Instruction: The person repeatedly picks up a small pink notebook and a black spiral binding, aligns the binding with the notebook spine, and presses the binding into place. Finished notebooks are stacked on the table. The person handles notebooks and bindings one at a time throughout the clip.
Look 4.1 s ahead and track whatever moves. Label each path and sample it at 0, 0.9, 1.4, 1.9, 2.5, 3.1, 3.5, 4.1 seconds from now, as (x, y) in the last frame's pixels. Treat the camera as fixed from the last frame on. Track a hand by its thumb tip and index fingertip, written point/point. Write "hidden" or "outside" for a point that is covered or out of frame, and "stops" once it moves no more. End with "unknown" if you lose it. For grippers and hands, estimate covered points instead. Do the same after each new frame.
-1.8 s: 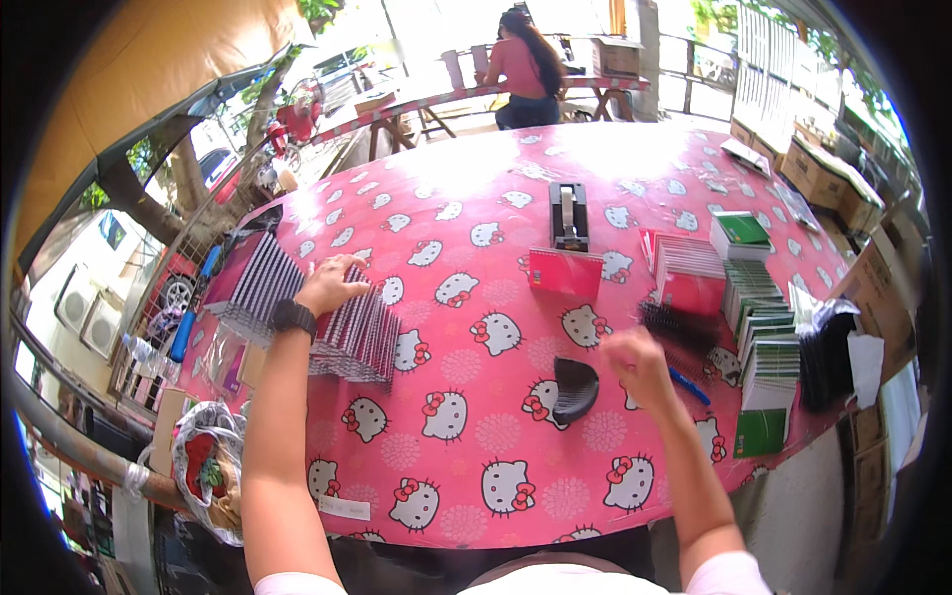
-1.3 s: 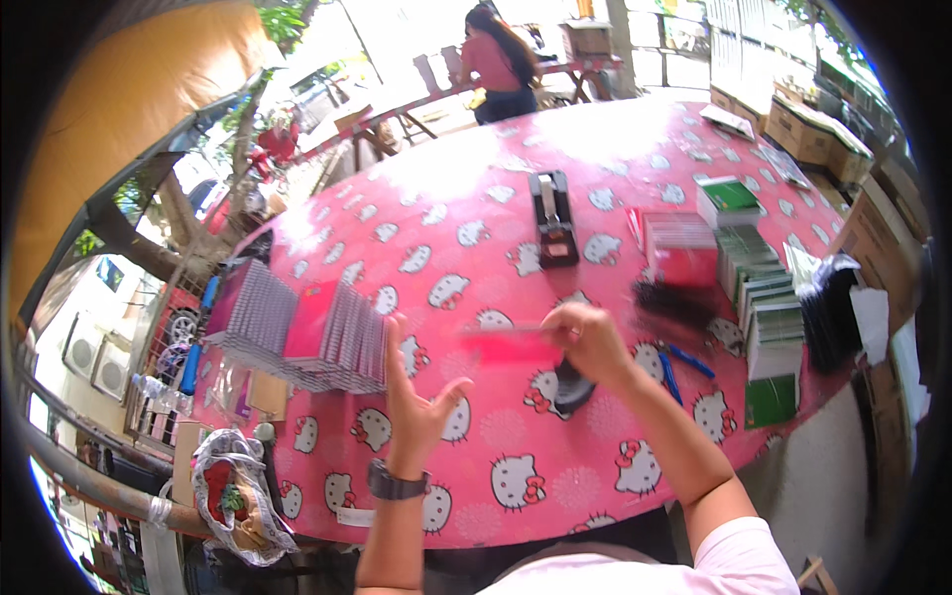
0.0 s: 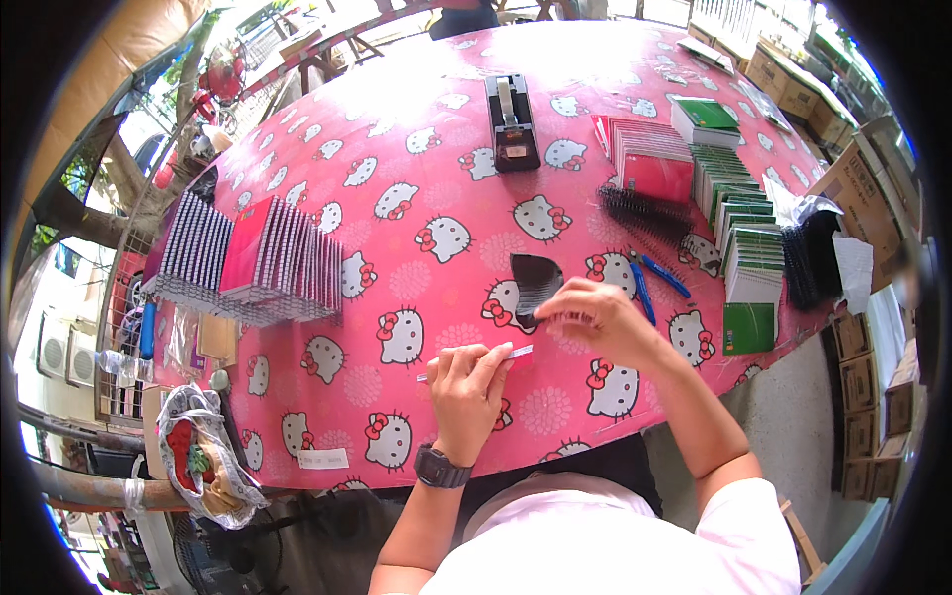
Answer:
small pink notebook: (479, 367) (476, 382) (482, 389) (481, 393) (477, 393) (483, 389) (484, 384) (483, 396)
black rubber pad: (535, 284) (535, 284) (557, 356) (528, 385) (513, 345) (481, 351) (529, 298) (529, 298)
black spiral binding: (573, 321) (579, 369) (568, 390) (550, 394) (513, 391) (512, 383) (506, 361) hidden
left hand: (509, 363)/(505, 350) (543, 380)/(526, 362) (503, 394)/(488, 381) (509, 396)/(485, 345) (456, 382)/(442, 358) (451, 373)/(444, 352) (470, 369)/(468, 352) (464, 383)/(456, 370)
right hand: (555, 331)/(541, 316) (544, 325)/(525, 269) (596, 369)/(550, 352) (545, 396)/(519, 371) (523, 368)/(509, 337) (504, 370)/(490, 339) (487, 378)/(479, 345) (465, 383)/(470, 366)

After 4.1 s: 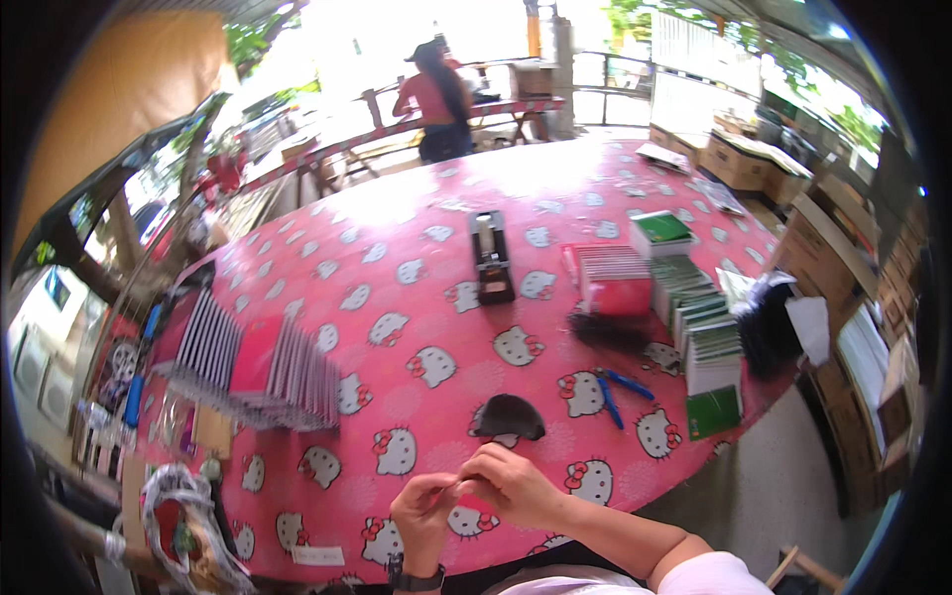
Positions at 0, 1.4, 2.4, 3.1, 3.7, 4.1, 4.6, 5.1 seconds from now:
small pink notebook: (476, 498) (250, 349) stops
left hand: (458, 490)/(451, 478) (266, 368)/(264, 356) (422, 435)/(423, 425) (401, 420)/(382, 402) (395, 419)/(374, 402) (552, 300)/(535, 289) (562, 246)/(541, 245) (566, 230)/(552, 253)
right hand: (460, 489)/(464, 475) (564, 437)/(569, 433) (726, 213)/(730, 218) (803, 209)/(821, 202) (720, 292)/(721, 279) (646, 387)/(637, 355) (630, 308)/(622, 264) (629, 314)/(617, 268)

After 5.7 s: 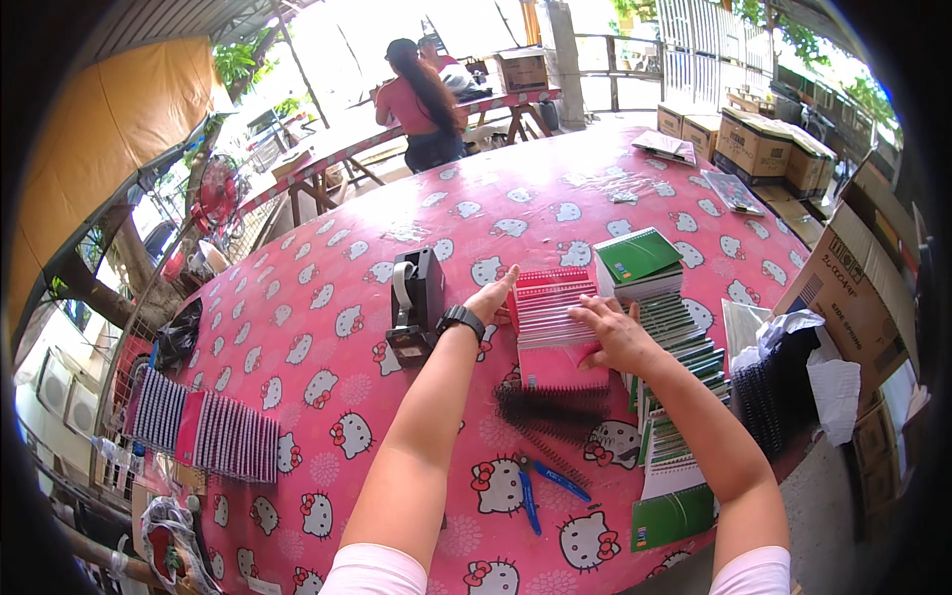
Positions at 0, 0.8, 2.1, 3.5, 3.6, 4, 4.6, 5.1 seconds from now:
stack of unbound pink notebooks: (558, 329) (561, 325) (558, 328) (526, 339) (487, 355) (410, 392) (420, 390) (421, 391)
left hand: (522, 266)/(514, 293) (516, 268)/(510, 302) (538, 339)/(528, 295) (528, 377)/(496, 292) (488, 393)/(451, 305) (404, 425)/(385, 371) (414, 386)/(384, 342) (360, 372)/(374, 350)
right hand: (587, 372)/(572, 311) (584, 371)/(571, 312) (585, 375)/(576, 305) (547, 368)/(500, 294) (507, 388)/(457, 309) (433, 423)/(466, 331) (424, 370)/(458, 324) (433, 352)/(462, 324)

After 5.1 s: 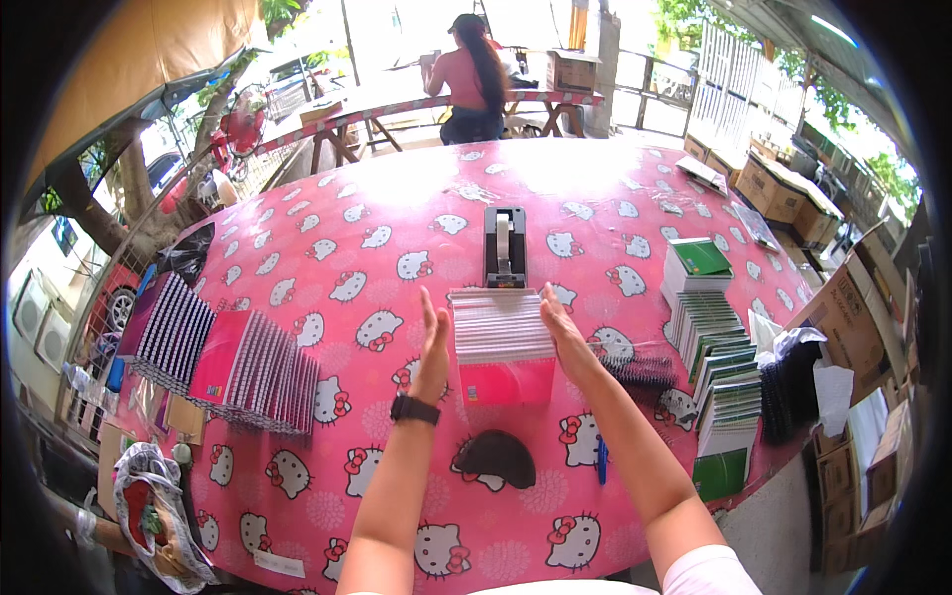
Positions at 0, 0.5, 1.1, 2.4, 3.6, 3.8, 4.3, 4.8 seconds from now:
small pink notebook: hidden hidden (506, 391) (511, 508) (511, 507) (509, 510) (505, 511) (491, 499)
black spiral binding: hidden hidden hidden hidden (614, 351) (611, 365) (589, 431) (568, 485)
left hand: (439, 316)/(440, 298) (444, 332)/(431, 305) (438, 350)/(419, 333) (504, 511)/(520, 499) (516, 505)/(523, 499) (509, 508)/(514, 500) (522, 508)/(525, 493) (510, 503)/(505, 494)
right hand: (534, 303)/(543, 286) (527, 349)/(563, 313) (528, 374)/(542, 333) (593, 383)/(602, 368) (618, 346)/(618, 340) (606, 359)/(590, 336) outside (552, 491)/(549, 479)

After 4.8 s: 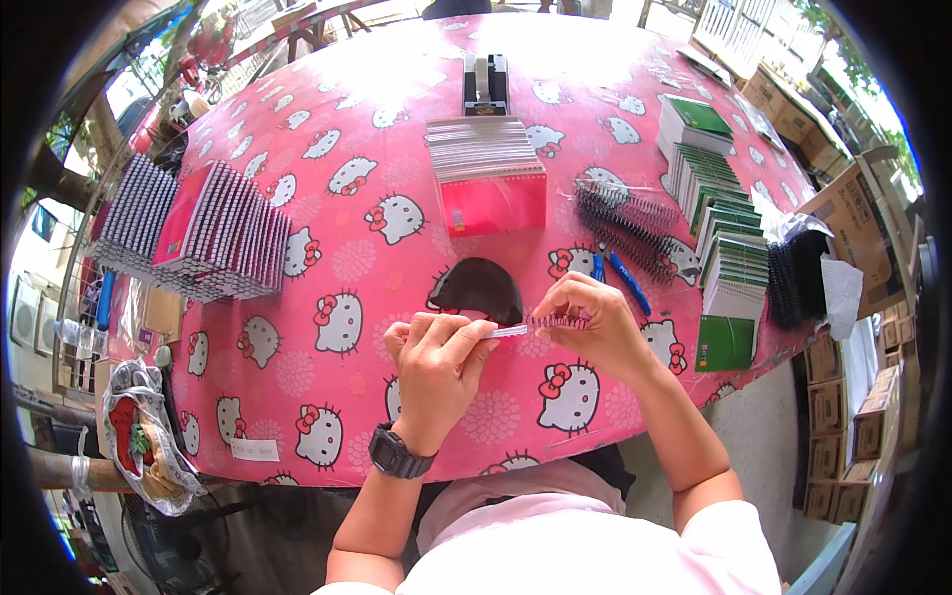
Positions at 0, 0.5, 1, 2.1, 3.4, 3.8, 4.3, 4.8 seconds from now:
small pink notebook: (473, 336) (471, 337) (459, 340) (462, 344) (466, 344) (468, 339) (482, 313) (474, 329)
black rubber pad: (478, 290) (478, 290) (478, 290) (543, 300) (508, 297) (480, 305) hidden hidden
black spiral binding: (562, 321) (559, 325) (553, 343) (562, 359) (479, 341) (491, 337) (500, 283) (499, 293)
left hand: (495, 342)/(489, 329) (493, 340)/(489, 328) (521, 358)/(512, 337) (517, 371)/(512, 335) (436, 329)/(428, 298) (430, 321)/(427, 288) (464, 287)/(466, 263) (458, 294)/(458, 274)
right hand: (544, 330)/(540, 312) (543, 342)/(532, 325) (531, 321)/(508, 292) (546, 347)/(527, 283) (507, 318)/(495, 305) (489, 323)/(480, 299) (478, 307)/(482, 267) (462, 298)/(475, 270)

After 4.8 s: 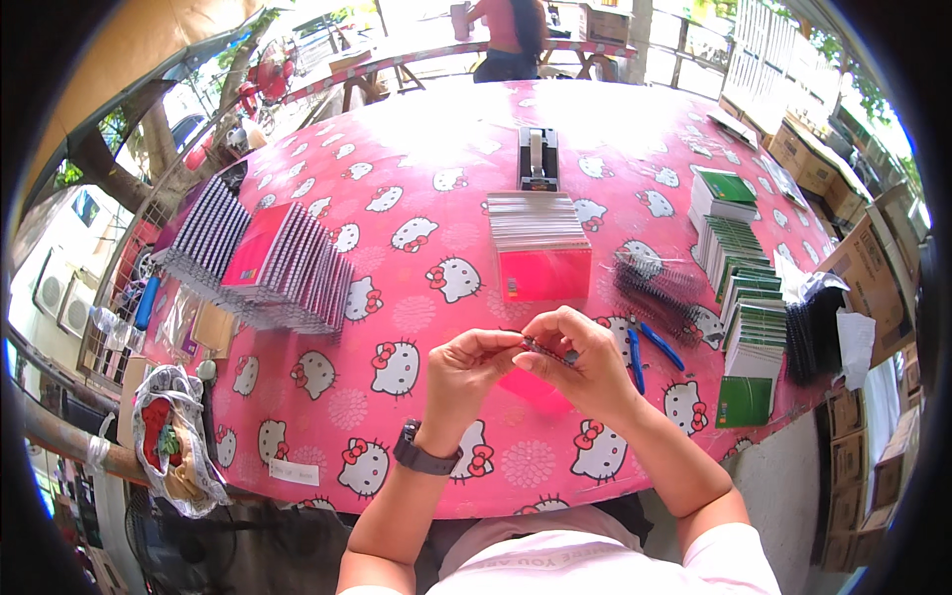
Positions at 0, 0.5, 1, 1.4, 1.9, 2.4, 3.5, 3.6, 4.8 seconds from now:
small pink notebook: (537, 381) (474, 378) (275, 237) (261, 244) stops
small pink notebook: hidden hidden hidden hidden (544, 264) (525, 380) (523, 382) (522, 383) (504, 391)
left hand: (514, 353)/(516, 336) (469, 325)/(466, 319) (318, 201)/(308, 185) (314, 235)/(302, 182) (552, 249)/(555, 237) (506, 374)/(528, 354) (531, 383)/(533, 373) (531, 384)/(534, 373) (552, 402)/(551, 381)
right hand: (520, 356)/(531, 333) (501, 349)/(506, 314) (540, 388)/(533, 348) (581, 388)/(579, 366) (590, 381)/(586, 367) (638, 322)/(640, 311) (574, 389)/(573, 369) (576, 385)/(575, 366) (578, 389)/(563, 353)

